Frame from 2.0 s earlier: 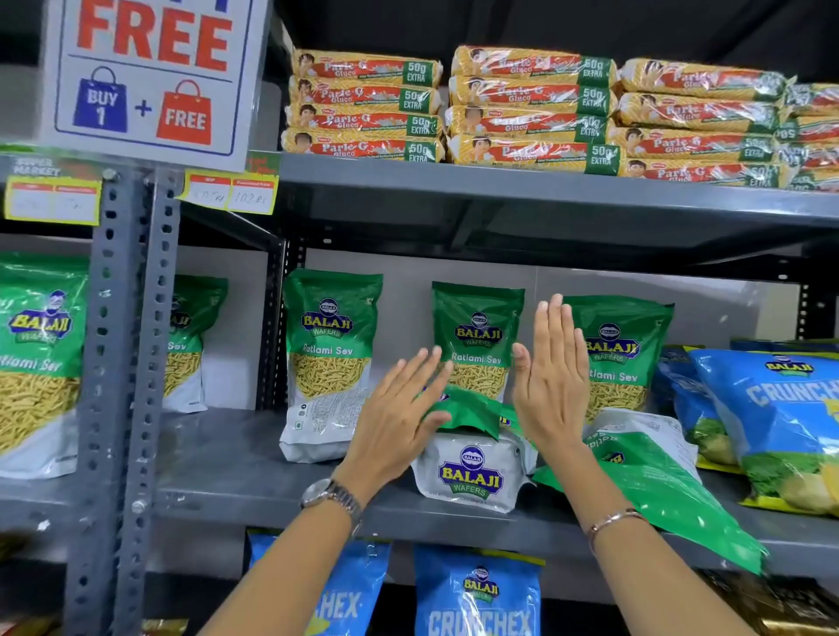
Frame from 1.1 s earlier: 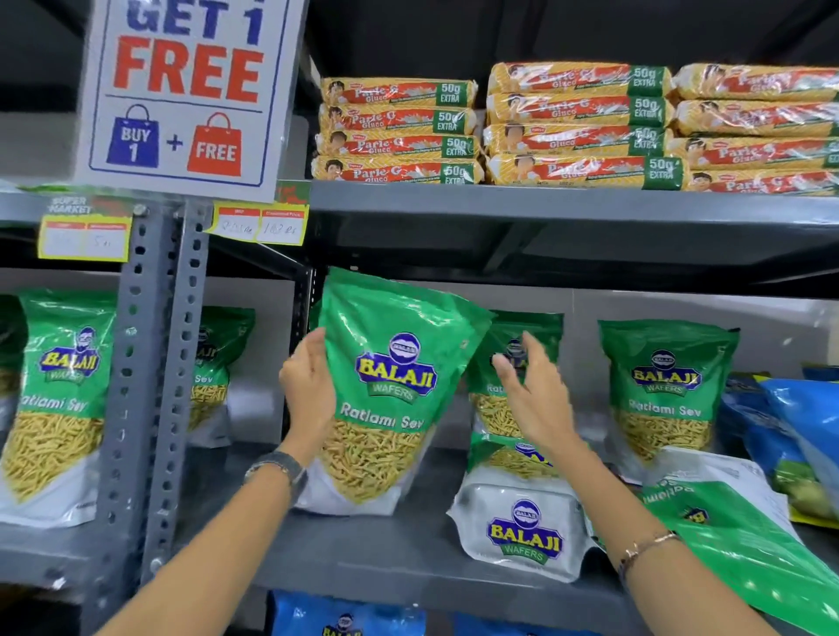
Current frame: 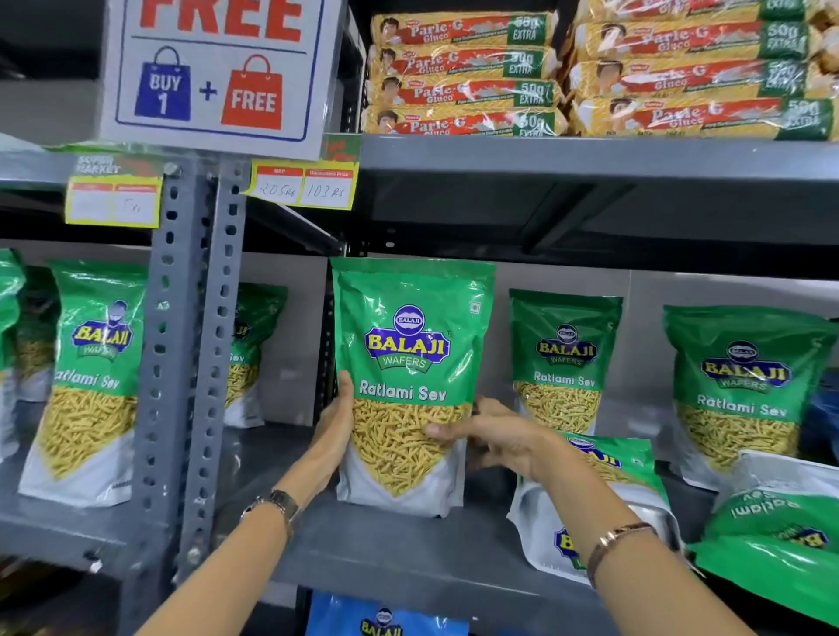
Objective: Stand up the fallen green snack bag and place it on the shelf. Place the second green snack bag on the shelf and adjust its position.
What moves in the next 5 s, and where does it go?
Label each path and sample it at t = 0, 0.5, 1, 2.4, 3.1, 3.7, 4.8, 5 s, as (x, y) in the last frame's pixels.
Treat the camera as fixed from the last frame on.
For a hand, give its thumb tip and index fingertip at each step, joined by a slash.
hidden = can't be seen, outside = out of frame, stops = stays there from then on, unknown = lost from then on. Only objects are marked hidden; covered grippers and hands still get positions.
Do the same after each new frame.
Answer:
green Balaji Ratlami Sev bag: (406, 387) (396, 391) (379, 392) stops
green Balaji Ratlami Sev bag: (596, 498) (596, 498) (594, 497) (589, 407) (587, 404) (598, 411) (606, 415) (604, 416)
left hand: (341, 364)/(362, 382) (332, 386)/(358, 398) (564, 434)/(549, 392) (544, 293)/(510, 294) (570, 340)/(510, 348) (600, 447)/(554, 416) (633, 461)/(560, 417) (630, 471)/(535, 405)
right hand: (429, 436)/(439, 414) (413, 451)/(432, 410) (552, 411)/(606, 375) (660, 381)/(646, 380) (620, 412)/(637, 407) (635, 454)/(652, 441) (653, 456)/(686, 437) (724, 524)/(758, 494)

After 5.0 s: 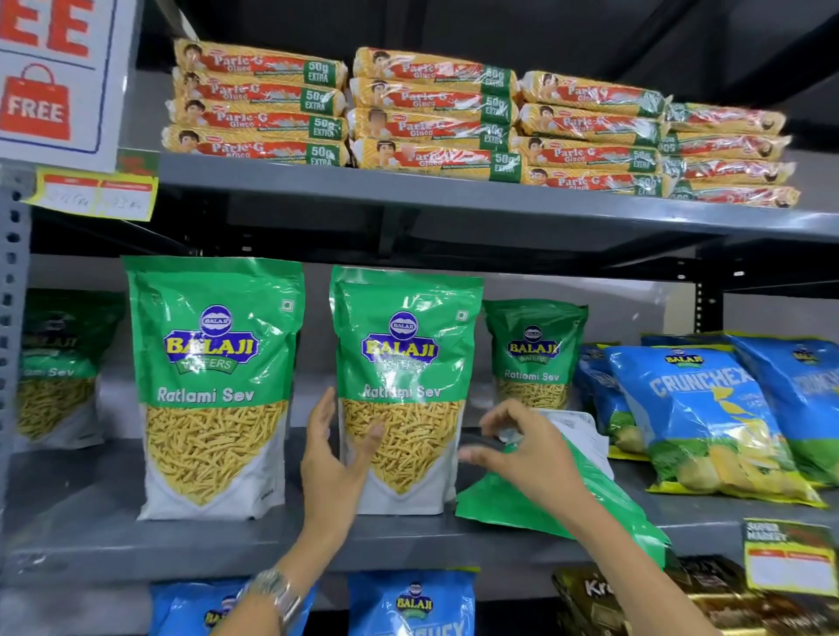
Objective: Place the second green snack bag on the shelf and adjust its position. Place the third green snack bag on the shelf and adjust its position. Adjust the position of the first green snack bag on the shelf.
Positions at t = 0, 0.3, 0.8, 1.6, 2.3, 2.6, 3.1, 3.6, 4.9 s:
green Balaji Ratlami Sev bag: (570, 483) (555, 477) (580, 391) (558, 384) (551, 383) (551, 384) (571, 390) (572, 391) (586, 393)
left hand: (385, 426)/(339, 386) (456, 448)/(439, 403) (570, 435)/(528, 385) (545, 409)/(510, 385) (543, 415)/(507, 390) (554, 446)/(512, 413) (570, 467)/(520, 423) (569, 488)/(516, 422) (383, 434)/(346, 393)
right hand: (455, 456)/(483, 432) (489, 523)/(493, 493) (559, 303)/(567, 306) (612, 340)/(607, 344) (588, 376)/(588, 377) (571, 421)/(578, 410) (595, 438)/(603, 421) (581, 478)/(596, 434) (388, 440)/(443, 400)

